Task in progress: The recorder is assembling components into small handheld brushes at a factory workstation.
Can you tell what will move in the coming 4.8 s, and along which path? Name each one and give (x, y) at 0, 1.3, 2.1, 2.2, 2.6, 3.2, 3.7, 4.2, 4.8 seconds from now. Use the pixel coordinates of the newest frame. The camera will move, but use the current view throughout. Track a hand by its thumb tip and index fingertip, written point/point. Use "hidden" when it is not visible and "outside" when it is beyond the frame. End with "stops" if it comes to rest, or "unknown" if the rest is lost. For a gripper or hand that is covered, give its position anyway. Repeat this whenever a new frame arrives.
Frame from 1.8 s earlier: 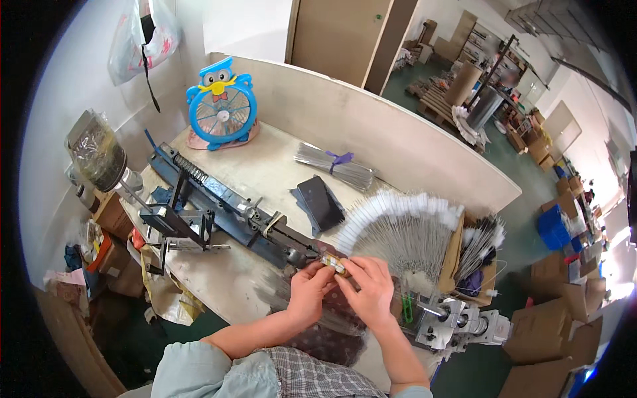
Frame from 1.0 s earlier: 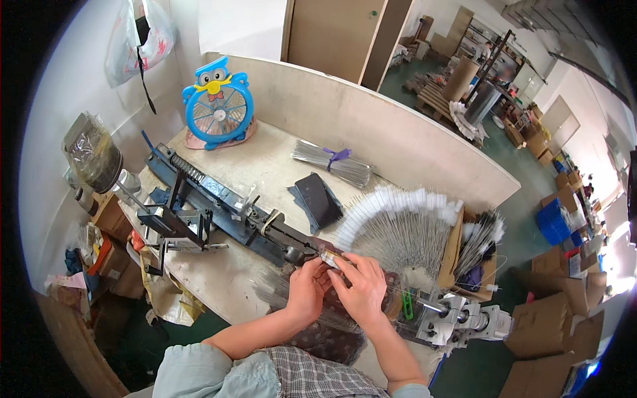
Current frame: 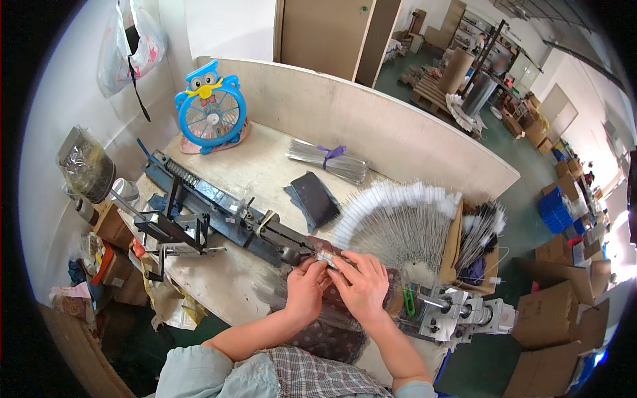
white-wrapped lever handle: hidden (316, 282) (316, 282) (313, 283) (279, 260) (267, 257) (267, 257) (267, 257) (309, 283)
wire-stem brush: hidden (369, 275) (369, 275) (369, 275) (369, 275) (356, 274) hidden hidden hidden
wire-stem brush: hidden hidden hidden hidden (342, 313) (439, 217) (378, 260) (348, 260) (312, 251)
tuft of white bristles: (325, 258) (345, 263) (345, 263) (345, 263) (345, 263) (338, 268) hidden hidden hidden
left hand: (322, 261)/(323, 260) (252, 269)/(260, 265) (251, 284)/(256, 278) (291, 288)/(294, 280) (263, 262)/(289, 279) (397, 284)/(394, 281) (315, 304)/(318, 295) (307, 301)/(307, 296) (304, 271)/(299, 282)
right hand: (335, 272)/(338, 259) (356, 320)/(353, 313) (367, 324)/(365, 317) (366, 325)/(364, 317) (382, 326)/(379, 313) (427, 273)/(429, 270) (401, 274)/(402, 271) (375, 277)/(376, 272) (316, 257)/(318, 254)

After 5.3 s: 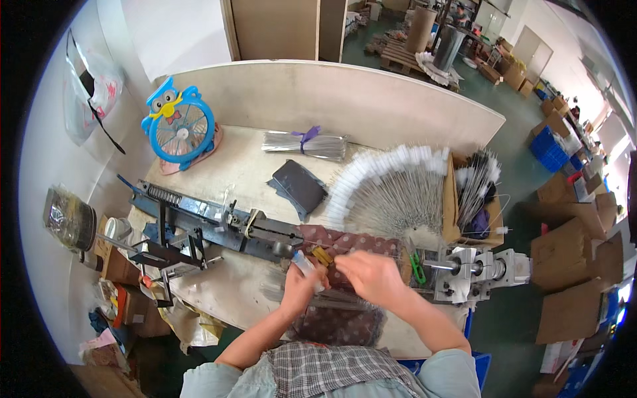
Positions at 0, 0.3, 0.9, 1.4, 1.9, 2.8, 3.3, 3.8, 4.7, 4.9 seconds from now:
small yellow bristle clip: (321, 256) (315, 255) (327, 271) (364, 249) (354, 249) (324, 247) (325, 243) stops
tuft of white bristles: hidden hidden hidden (349, 249) (321, 241) stops
left hand: (320, 268)/(321, 271) (307, 275)/(296, 269) (206, 266)/(213, 268) (344, 257)/(350, 260) (320, 249)/(325, 252) (300, 246)/(319, 244) (317, 248)/(321, 244) (313, 248)/(322, 244) (315, 249)/(320, 246) (319, 248)/(322, 243)
right hand: (342, 269)/(340, 259) (322, 260)/(324, 251) (333, 272)/(336, 265) (374, 249)/(372, 240) (366, 252)/(365, 244) (321, 251)/(322, 235) (335, 256)/(333, 243) stops

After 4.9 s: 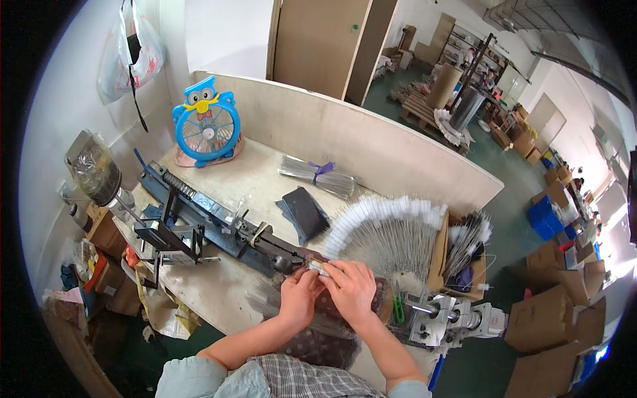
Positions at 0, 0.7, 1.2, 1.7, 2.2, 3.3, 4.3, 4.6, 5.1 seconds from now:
white-wrapped lever handle: (297, 289) (297, 289) (297, 289) (297, 289) (297, 289) (297, 289) (297, 289) (271, 275) (299, 290)
small yellow bristle clip: (320, 268) (321, 268) (317, 274) (312, 283) stops
wire-stem brush: hidden hidden (337, 278) (354, 284) (354, 284) (354, 284) hidden hidden hidden
wire-stem brush: hidden hidden hidden hidden hidden (468, 243) (305, 264) (302, 264) (319, 270)
left hand: (313, 271)/(317, 267) (313, 270)/(317, 268) (287, 266)/(310, 268) (194, 276)/(202, 277) (155, 274)/(163, 277) (344, 326)/(349, 326) (272, 296)/(274, 295) (267, 265)/(287, 276) (302, 284)/(301, 292)
right hand: (325, 279)/(326, 267) (327, 281)/(329, 266) (343, 290)/(344, 281) (346, 326)/(345, 319) (356, 326)/(352, 321) (452, 289)/(449, 278) (314, 271)/(315, 268) (307, 266)/(309, 263) (328, 275)/(330, 267)

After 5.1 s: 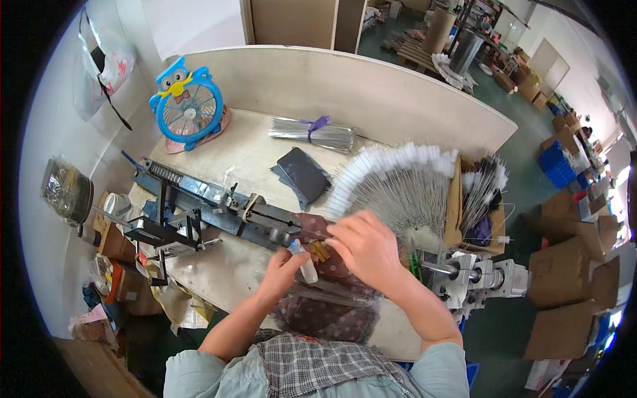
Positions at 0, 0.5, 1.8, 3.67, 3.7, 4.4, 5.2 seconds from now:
small yellow bristle clip: (320, 251) (320, 256) (358, 265) (322, 235) stops
wire-stem brush: (323, 237) (350, 245) (350, 245) hidden hidden hidden hidden
tuft of white bristles: hidden hidden (351, 240) (318, 237) stops
left hand: (309, 254)/(309, 262) (265, 253)/(263, 252) (342, 247)/(347, 249) (320, 239)/(321, 235) (318, 239)/(320, 234) (309, 238)/(317, 232) (315, 238)/(318, 236)
right hand: (333, 242)/(334, 234) (322, 264)/(325, 254) (371, 264)/(371, 253) (335, 248)/(335, 232) stops

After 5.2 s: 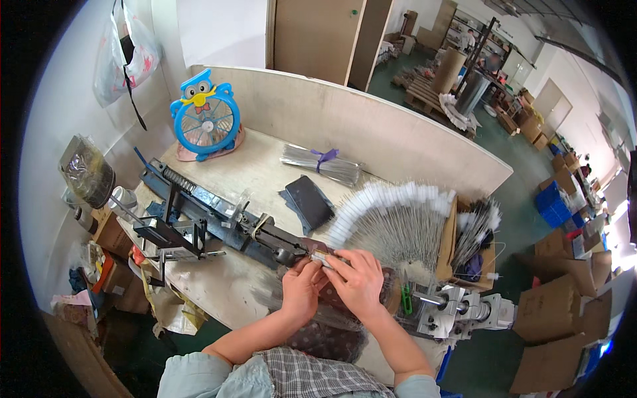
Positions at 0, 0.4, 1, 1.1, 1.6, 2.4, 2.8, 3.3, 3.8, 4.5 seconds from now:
white-wrapped lever handle: (310, 280) (310, 280) (310, 280) (310, 280) (310, 280) (310, 280) (277, 269) (271, 264) stops
wire-stem brush: hidden hidden (339, 272) (341, 273) (366, 273) (366, 273) (366, 273) (357, 273) (354, 271) hidden
wire-stem brush: hidden hidden hidden hidden hidden hidden (340, 310) (423, 217) (401, 251) (309, 254)
tuft of white bristles: (320, 259) (319, 259) (321, 264) (328, 262) (345, 256) (345, 256) (345, 256) (334, 266) (333, 263) hidden
left hand: (316, 262)/(318, 261) (317, 262)/(318, 259) (290, 257)/(314, 260) (291, 257)/(317, 260) (240, 273)/(243, 265) (250, 280)/(259, 278) (278, 257)/(291, 270) (389, 303)/(391, 294) (395, 290)/(398, 285) (276, 293)/(277, 288)
right hand: (329, 271)/(331, 258) (330, 272)/(332, 259) (341, 278)/(344, 271) (345, 278)/(347, 271) (362, 315)/(362, 309) (366, 325)/(363, 317) (370, 323)/(367, 312) (424, 276)/(425, 266) (415, 270)/(418, 267) (315, 263)/(319, 261)

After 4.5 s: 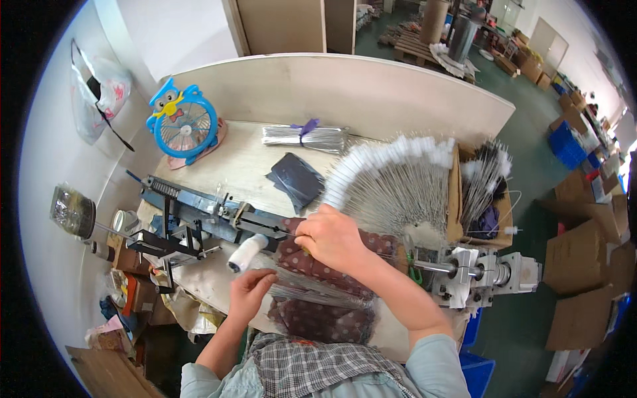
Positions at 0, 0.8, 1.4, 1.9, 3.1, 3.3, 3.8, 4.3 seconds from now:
white-wrapped lever handle: (247, 253) (294, 267) (287, 264) (287, 264) hidden hidden hidden hidden
small yellow bristle clip: (314, 250) (314, 250) (314, 264) (318, 268) (316, 238) (313, 239) (307, 234) (307, 237)
wire-stem brush: (293, 235) (306, 239) (326, 243) (326, 243) hidden hidden hidden hidden
left hand: (272, 280)/(274, 275) (298, 259)/(299, 259) (224, 255)/(231, 257) (225, 259)/(230, 262) (300, 240)/(310, 247) (290, 235)/(316, 242) (298, 239)/(306, 237) (304, 242)/(309, 237)
right hand: (301, 243)/(305, 240) (317, 248)/(317, 241) (315, 269)/(322, 262) (326, 269)/(328, 260) (319, 236)/(321, 230) (318, 240)/(321, 231) (312, 244)/(311, 230) (321, 252)/(319, 238)

